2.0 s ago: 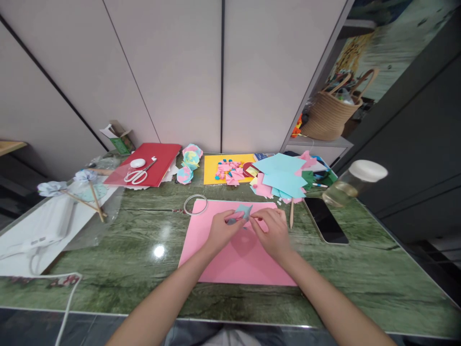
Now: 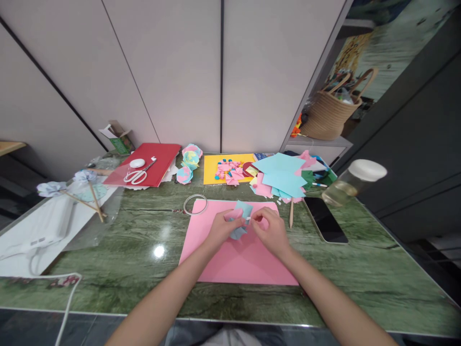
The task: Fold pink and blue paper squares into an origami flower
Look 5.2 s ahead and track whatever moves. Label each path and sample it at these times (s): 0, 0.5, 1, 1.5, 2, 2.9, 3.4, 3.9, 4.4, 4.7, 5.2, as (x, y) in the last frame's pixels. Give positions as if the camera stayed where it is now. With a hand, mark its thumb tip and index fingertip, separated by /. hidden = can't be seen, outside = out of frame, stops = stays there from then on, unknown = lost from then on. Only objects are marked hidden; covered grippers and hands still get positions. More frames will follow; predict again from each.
blue and pink origami assembly: (241, 220) (241, 220) (240, 219) (239, 222) (239, 222) (235, 218) (228, 212) (230, 211) (239, 218) stops
folded pink paper unit: (237, 174) (237, 174) (237, 174) (237, 174) (237, 174) (237, 174) (237, 174) (241, 177) (254, 217) (253, 215) (252, 220)
left hand: (246, 219)/(245, 219) (246, 219)/(245, 219) (245, 218)/(245, 218) (245, 219)/(246, 218) (244, 219)/(245, 219) (238, 213)/(238, 213) (232, 206)/(232, 208) (233, 205)/(234, 208) (244, 215)/(244, 215) stops
right hand: (255, 221)/(254, 223) (256, 222)/(254, 224) (252, 220)/(254, 226) (253, 218)/(255, 223) (253, 220)/(255, 224) (266, 199)/(267, 203) (250, 173)/(247, 171) (248, 175)/(244, 172) (257, 212)/(258, 211) (257, 215)/(257, 212) (258, 219)/(255, 219)

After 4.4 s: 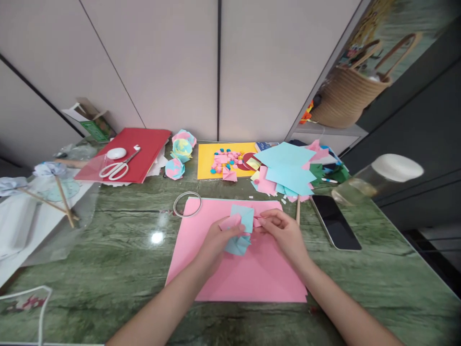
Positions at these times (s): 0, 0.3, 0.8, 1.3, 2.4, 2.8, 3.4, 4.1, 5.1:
blue and pink origami assembly: (239, 229) (239, 228) (240, 228) (241, 231) (243, 238) (245, 233) stops
folded pink paper unit: (257, 224) (256, 222) (255, 228) (256, 237) (255, 235) (257, 231) (258, 231) (258, 228) (259, 223)
left hand: (246, 226)/(246, 224) (244, 224)/(244, 222) (246, 225)/(246, 223) (248, 227)/(247, 226) (249, 230)/(251, 219) (251, 230)/(249, 217) (253, 234)/(253, 220) (252, 230)/(248, 217) (248, 229)/(244, 217)
right hand: (262, 220)/(262, 217) (262, 224)/(261, 219) (263, 229)/(260, 229) (266, 236)/(261, 235) (264, 240)/(256, 238) (268, 242)/(261, 240) (268, 244)/(261, 240) (269, 235)/(263, 238) (267, 227)/(267, 231)

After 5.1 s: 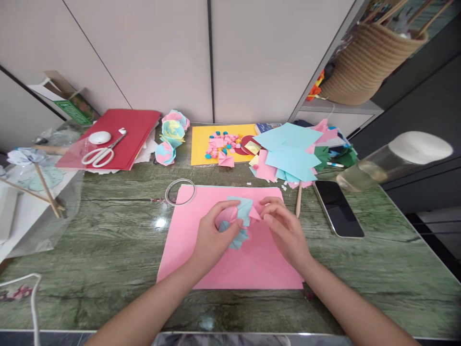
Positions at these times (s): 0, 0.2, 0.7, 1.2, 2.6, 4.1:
right hand: (264, 216)/(264, 220) (263, 211)/(263, 205) (262, 211)/(261, 219) (261, 216)/(259, 208) (259, 218)/(256, 212) (257, 221)/(257, 215)

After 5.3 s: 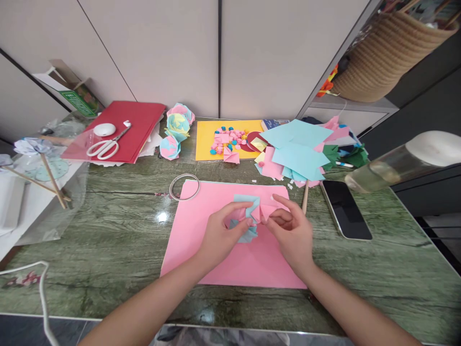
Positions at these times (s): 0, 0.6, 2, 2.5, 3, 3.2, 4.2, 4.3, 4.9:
blue and pink origami assembly: (244, 218) (249, 221) (251, 223) (250, 224) (250, 222) (249, 221) (252, 222) stops
folded pink paper unit: (260, 213) (264, 215) (268, 218) (267, 217) (267, 216) (267, 217) (268, 214) (268, 214) (269, 210)
left hand: (253, 220)/(253, 207) (256, 224)/(257, 210) (257, 228)/(259, 214) (257, 228)/(258, 213) (254, 229)/(260, 216) (253, 228)/(259, 214) (254, 229)/(260, 218) (254, 229)/(260, 219) (257, 227)/(259, 216)
right hand: (267, 219)/(272, 198) (264, 216)/(271, 195) (262, 220)/(259, 218) (260, 219)/(258, 216) (266, 218)/(262, 214) (261, 221)/(262, 220) (262, 224)/(262, 200) stops

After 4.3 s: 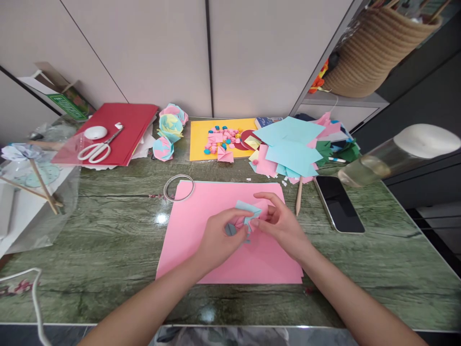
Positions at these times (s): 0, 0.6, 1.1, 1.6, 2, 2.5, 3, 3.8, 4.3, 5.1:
blue and pink origami assembly: (244, 220) (243, 223) (241, 220) (240, 220) (244, 226) (247, 232) (249, 235) (247, 230) (243, 227) (238, 227)
folded pink paper unit: (260, 211) (261, 208) (260, 206) (258, 205) (264, 211) (267, 222) (269, 225) (267, 223) (264, 219) (255, 211)
left hand: (247, 227)/(253, 217) (249, 225)/(251, 214) (246, 219)/(247, 203) (241, 215)/(241, 211) (246, 222)/(247, 218) (250, 231)/(252, 228) (252, 231)/(252, 228) (249, 231)/(253, 229) (250, 227)/(243, 206) (243, 218)/(243, 218)
right hand: (255, 222)/(255, 198) (255, 217)/(257, 195) (256, 217)/(263, 192) (262, 212)/(261, 207) (259, 219)/(261, 232) (263, 222)/(266, 244) (261, 222)/(263, 238) (263, 224)/(262, 239) (257, 221)/(255, 226) (252, 218)/(250, 227)

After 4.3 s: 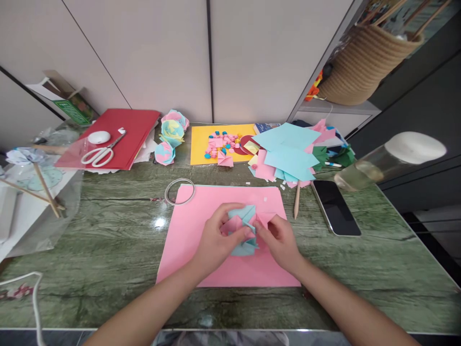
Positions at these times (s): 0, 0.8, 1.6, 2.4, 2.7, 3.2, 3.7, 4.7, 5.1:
blue and pink origami assembly: (243, 230) (238, 230) (235, 230) (236, 232) (238, 234) (235, 230) (235, 243) stops
folded pink paper unit: (263, 222) (254, 214) (253, 215) (252, 213) (252, 214) (247, 212) (238, 216) hidden hidden
thin roll of tape: (179, 192) (179, 192) (179, 192) (179, 192) (179, 192) (179, 192) (180, 193) (218, 199) (217, 200)
left hand: (250, 230)/(243, 209) (243, 220)/(243, 221) (241, 220)/(239, 220) (240, 218)/(237, 213) (243, 222)/(238, 212) (237, 215)/(231, 202) (186, 207)/(186, 196) (231, 225)/(238, 216) (232, 226)/(239, 219)
right hand: (256, 224)/(254, 229) (251, 221)/(250, 230) (249, 225)/(248, 231) (245, 224)/(242, 225) (246, 223)/(244, 225) (243, 217)/(245, 220) (296, 195)/(293, 181) (252, 218)/(244, 212) (247, 222)/(236, 213)

